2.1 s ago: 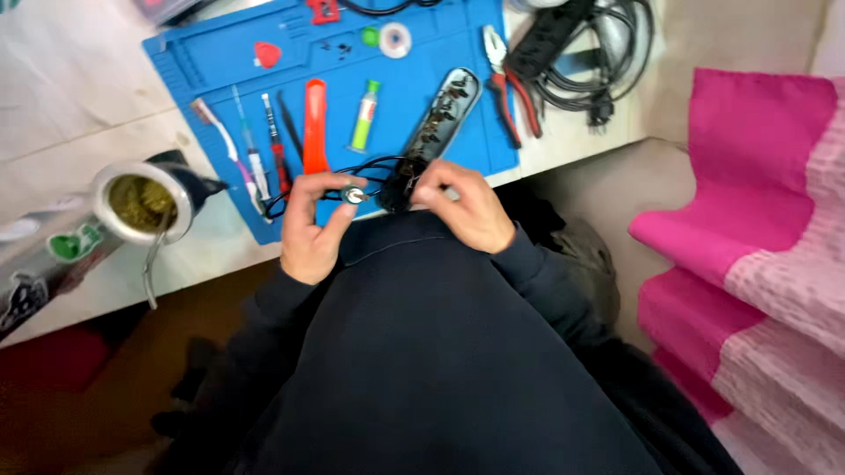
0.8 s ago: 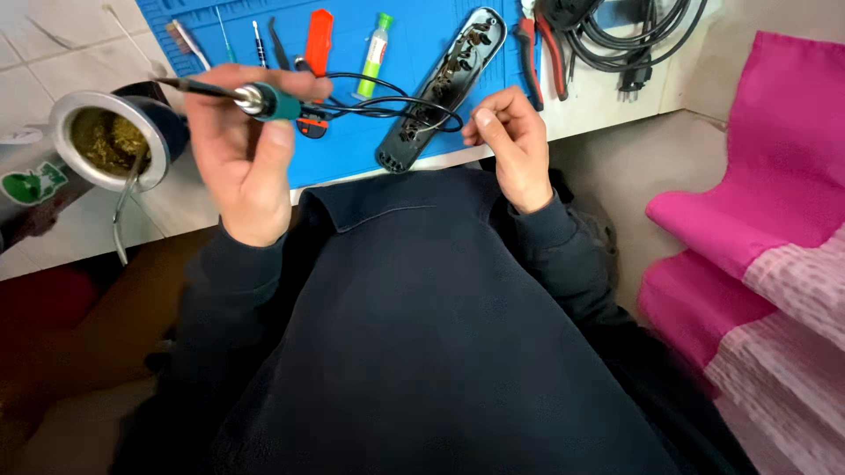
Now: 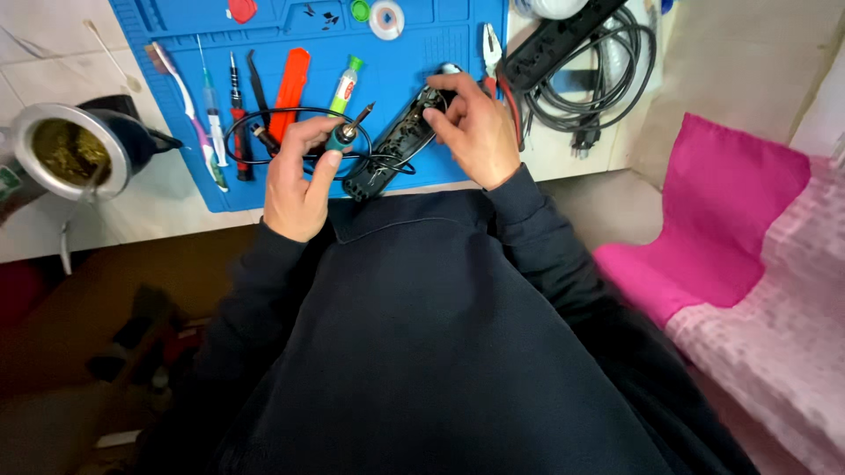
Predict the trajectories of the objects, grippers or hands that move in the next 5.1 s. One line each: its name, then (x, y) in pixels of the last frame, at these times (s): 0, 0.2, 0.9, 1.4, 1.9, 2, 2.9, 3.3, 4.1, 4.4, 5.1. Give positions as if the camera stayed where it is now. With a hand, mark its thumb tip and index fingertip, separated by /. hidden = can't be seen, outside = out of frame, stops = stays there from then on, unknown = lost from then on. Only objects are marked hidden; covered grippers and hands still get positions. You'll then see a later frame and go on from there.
soldering iron with teal handle: (342, 136) (342, 132) (351, 139) (349, 140) (351, 139) (351, 140) (350, 145) (350, 144) (353, 142) (358, 141) (360, 143)
metal soldering iron sleeve: hidden hidden hidden hidden (431, 117) (431, 118) (415, 108) (405, 112) (387, 127) (391, 125) (396, 127)
left hand: (335, 153)/(336, 125) (335, 153)/(337, 117) (342, 152)/(345, 120) (336, 150)/(342, 120) (335, 149)/(340, 119) (338, 151)/(342, 120) (341, 159)/(348, 129) (339, 158)/(348, 129) (346, 155)/(355, 127) (349, 156)/(360, 125) (354, 161)/(365, 124)
right hand: (433, 113)/(435, 82) (431, 109)/(430, 80) (429, 126)/(432, 98) (423, 121)/(421, 111) (423, 127)/(429, 114) (423, 126)/(433, 117) (420, 116)/(421, 89) (407, 119)/(411, 93) (386, 138)/(385, 114) (381, 140)/(373, 119) (366, 148)/(378, 132)

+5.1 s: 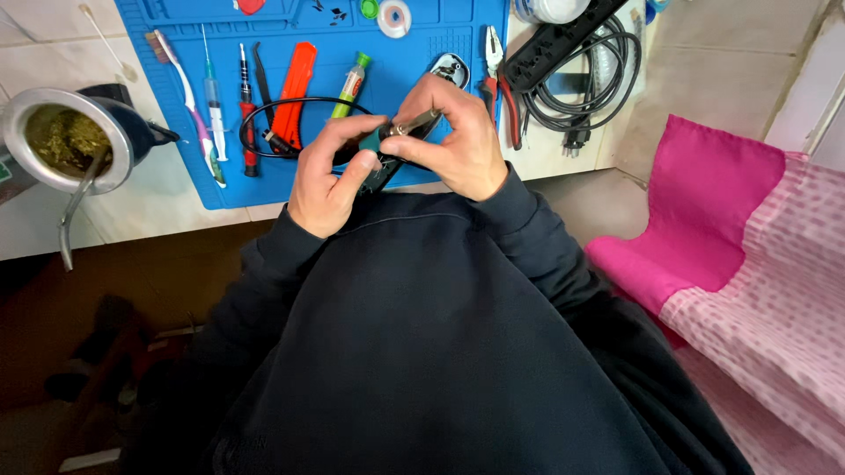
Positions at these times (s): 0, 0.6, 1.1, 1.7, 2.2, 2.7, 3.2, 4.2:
metal soldering iron sleeve: (416, 123) (414, 121) (403, 125) (406, 137) (401, 124) (407, 121) (413, 127) (417, 134)
right hand: (386, 142)/(398, 127) (391, 162)/(396, 97) (389, 155)/(385, 95) (376, 151)/(399, 137) (386, 138)/(377, 120) (394, 143)/(382, 112) (388, 137)/(401, 131) (392, 145)/(412, 135)

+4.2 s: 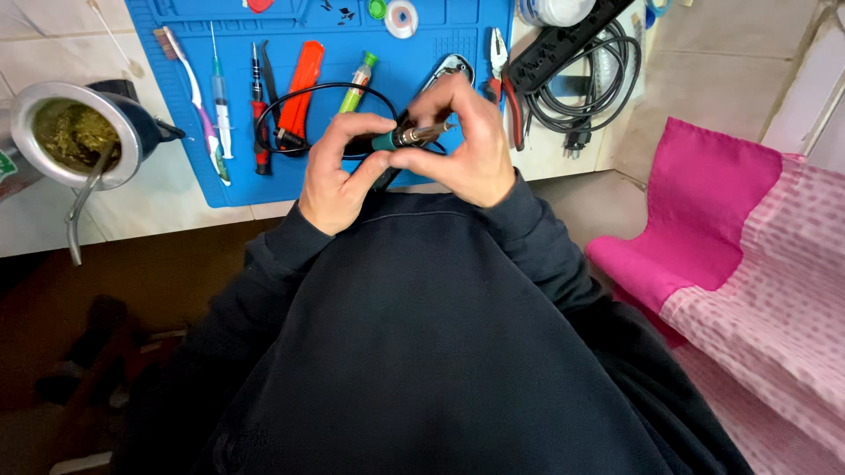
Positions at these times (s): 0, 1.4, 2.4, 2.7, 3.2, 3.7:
soldering iron with teal handle: (391, 139) (381, 137) (369, 164) (359, 163) (348, 189) (356, 168)
metal soldering iron sleeve: (426, 132) (417, 131) (403, 170) (388, 178) (380, 197) (388, 179)
left hand: (386, 154)/(389, 124) (377, 146)/(375, 119) (341, 216)/(352, 212) (297, 224)/(342, 224) (358, 213)/(347, 170) (385, 240)/(387, 212)
right hand: (402, 143)/(421, 133) (386, 143)/(400, 130) (360, 169)/(379, 149) (345, 175)/(355, 152) (335, 202)/(328, 177) (365, 181)/(345, 157)

